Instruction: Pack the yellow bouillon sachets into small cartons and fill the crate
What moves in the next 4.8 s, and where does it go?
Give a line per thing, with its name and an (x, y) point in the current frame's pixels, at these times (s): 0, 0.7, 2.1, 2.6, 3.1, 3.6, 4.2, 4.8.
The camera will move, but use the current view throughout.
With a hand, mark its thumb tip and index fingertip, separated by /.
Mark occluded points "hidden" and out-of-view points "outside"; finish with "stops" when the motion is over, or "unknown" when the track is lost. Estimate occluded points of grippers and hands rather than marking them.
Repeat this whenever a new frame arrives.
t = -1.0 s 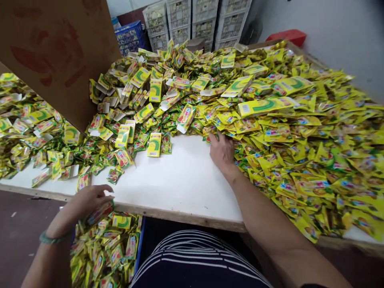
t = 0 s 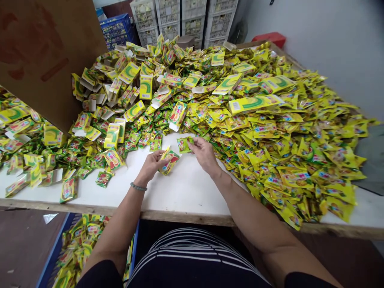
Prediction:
small yellow carton: (169, 161) (168, 161) (170, 164) (169, 161) (168, 162) (169, 165) (165, 164) (155, 175)
bunch of yellow and green sachets: (185, 144) (184, 143) (179, 154) hidden hidden hidden hidden hidden
left hand: (171, 159)/(170, 154) (171, 156)/(166, 154) (173, 160)/(170, 155) (169, 152)/(167, 146) (174, 157)/(169, 148) (172, 156)/(166, 150) (166, 153)/(163, 148) (153, 163)/(152, 156)
right hand: (186, 143)/(186, 145) (185, 145)/(184, 142) (179, 156)/(179, 155) (176, 152)/(175, 148) (175, 154)/(174, 152) (174, 156)/(173, 154) (173, 158)/(167, 149) (168, 157)/(161, 151)

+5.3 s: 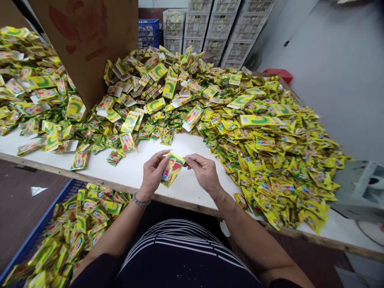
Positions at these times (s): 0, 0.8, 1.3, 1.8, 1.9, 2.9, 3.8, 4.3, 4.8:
small yellow carton: (172, 170) (166, 175) (162, 180) (159, 189) (160, 190) (163, 193) hidden hidden hidden
small yellow carton: (128, 142) (128, 142) (128, 142) (128, 142) (128, 142) (128, 142) (128, 142) (152, 144) (161, 162)
bunch of yellow sachets: hidden hidden hidden hidden hidden hidden (209, 116) (187, 141) (182, 146)
left hand: (169, 158)/(170, 151) (167, 170)/(164, 160) (161, 168)/(162, 162) (160, 175)/(163, 169) (162, 175)/(165, 171) (165, 177)/(168, 173) (127, 157)/(117, 150) (155, 151)/(148, 136) (152, 161)/(165, 155)
right hand: (185, 158)/(182, 161) (175, 163)/(179, 167) (170, 174)/(167, 164) (170, 184)/(165, 176) (171, 186)/(166, 178) (177, 184)/(174, 181) (215, 124)/(210, 117) (194, 143)/(190, 145) (182, 147)/(182, 139)

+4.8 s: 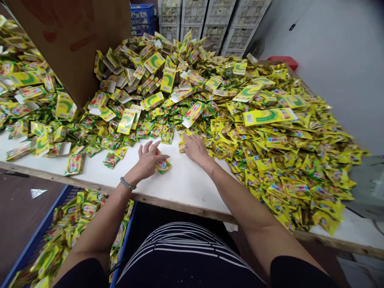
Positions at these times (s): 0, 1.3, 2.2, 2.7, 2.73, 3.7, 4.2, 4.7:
small yellow carton: (161, 163) (168, 164) (166, 165) (169, 164) (169, 163) (165, 154) (166, 163) (168, 163)
bunch of yellow sachets: (183, 145) (178, 153) (179, 154) (177, 153) (177, 151) hidden hidden hidden
left hand: (151, 163)/(165, 156) (173, 165)/(171, 157) (171, 159)/(168, 158) (176, 164)/(174, 158) (176, 163)/(174, 157) (166, 146)/(159, 139) (170, 153)/(166, 147) (170, 153)/(165, 148)
right hand: (184, 146)/(183, 138) (177, 155)/(175, 148) (179, 150)/(180, 150) (174, 149)/(176, 147) (175, 149)/(176, 146) (174, 149)/(177, 143) (171, 153)/(169, 153) (171, 151)/(169, 150)

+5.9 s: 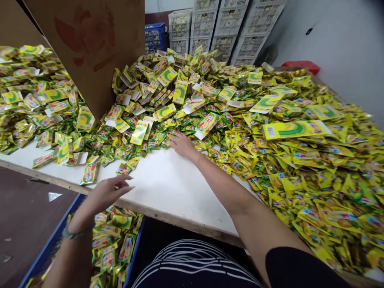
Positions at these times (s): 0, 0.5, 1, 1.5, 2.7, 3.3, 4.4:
small yellow carton: hidden hidden hidden hidden (186, 176) hidden (193, 179)
green bouillon sachet: hidden (170, 165) (185, 172) (194, 171) hidden hidden hidden
yellow bouillon sachet: hidden (186, 163) (202, 164) (204, 164) (207, 161) (207, 164) hidden
left hand: (132, 186)/(132, 181) (172, 159)/(165, 154) (189, 171)/(179, 166) (202, 171)/(191, 164) (192, 167)/(178, 162) unknown
right hand: (169, 143)/(168, 139) (186, 166)/(182, 155) (197, 164)/(200, 163) (201, 163)/(207, 169) (204, 163)/(205, 161) (202, 167)/(202, 166) (198, 165)/(193, 171)

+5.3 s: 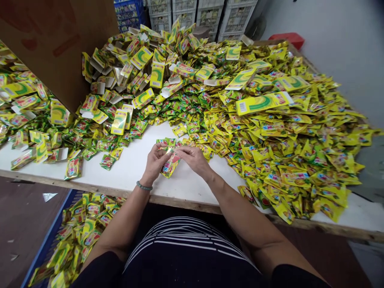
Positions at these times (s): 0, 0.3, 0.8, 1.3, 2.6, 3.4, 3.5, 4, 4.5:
small yellow carton: (119, 122) (119, 122) (119, 122) (119, 122) (119, 122) (119, 122) (119, 122) (119, 122) (138, 133)
green bouillon sachet: (162, 143) (162, 143) (162, 143) (162, 143) (168, 143) (168, 142) (169, 142) (172, 148) (172, 145)
yellow bouillon sachet: hidden hidden hidden hidden (185, 140) (178, 142) (178, 141) (178, 146) (180, 143)
left hand: (173, 153)/(166, 147) (175, 154)/(171, 149) (175, 154)/(172, 149) (170, 152)/(169, 147) (162, 144)/(159, 140) (173, 148)/(169, 142) (175, 145)/(171, 143) (154, 133)/(147, 132) (143, 136)/(142, 130)
right hand: (175, 152)/(172, 153) (174, 152)/(174, 155) (174, 150)/(175, 152) (176, 154)/(170, 153) (184, 138)/(187, 143) (178, 140)/(179, 143) (177, 141)/(179, 145) (171, 149)/(180, 153) (172, 147)/(178, 150)

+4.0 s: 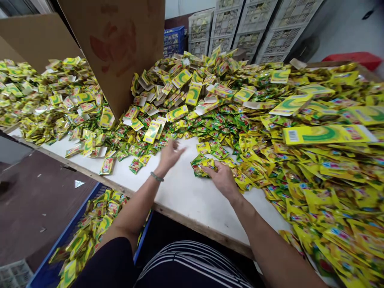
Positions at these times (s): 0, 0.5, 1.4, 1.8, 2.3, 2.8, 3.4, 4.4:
small yellow carton: (152, 131) (170, 143) (198, 172) (197, 172) (197, 171) (195, 172) (198, 174) (191, 176)
green bouillon sachet: (200, 163) (202, 161) (208, 162) hidden hidden hidden hidden hidden
left hand: (186, 145)/(178, 144) (175, 147)/(173, 140) (205, 172)/(202, 166) (204, 175)/(201, 166) (204, 167)/(197, 157) (200, 163)/(195, 156) (201, 166)/(195, 158) (196, 166)/(192, 156)
right hand: (201, 165)/(209, 171) (203, 163)/(209, 167) (208, 159)/(213, 161) (206, 159)/(206, 163) (204, 160)/(198, 164) (201, 163)/(199, 159) (204, 164)/(202, 164) (196, 171)/(192, 162)

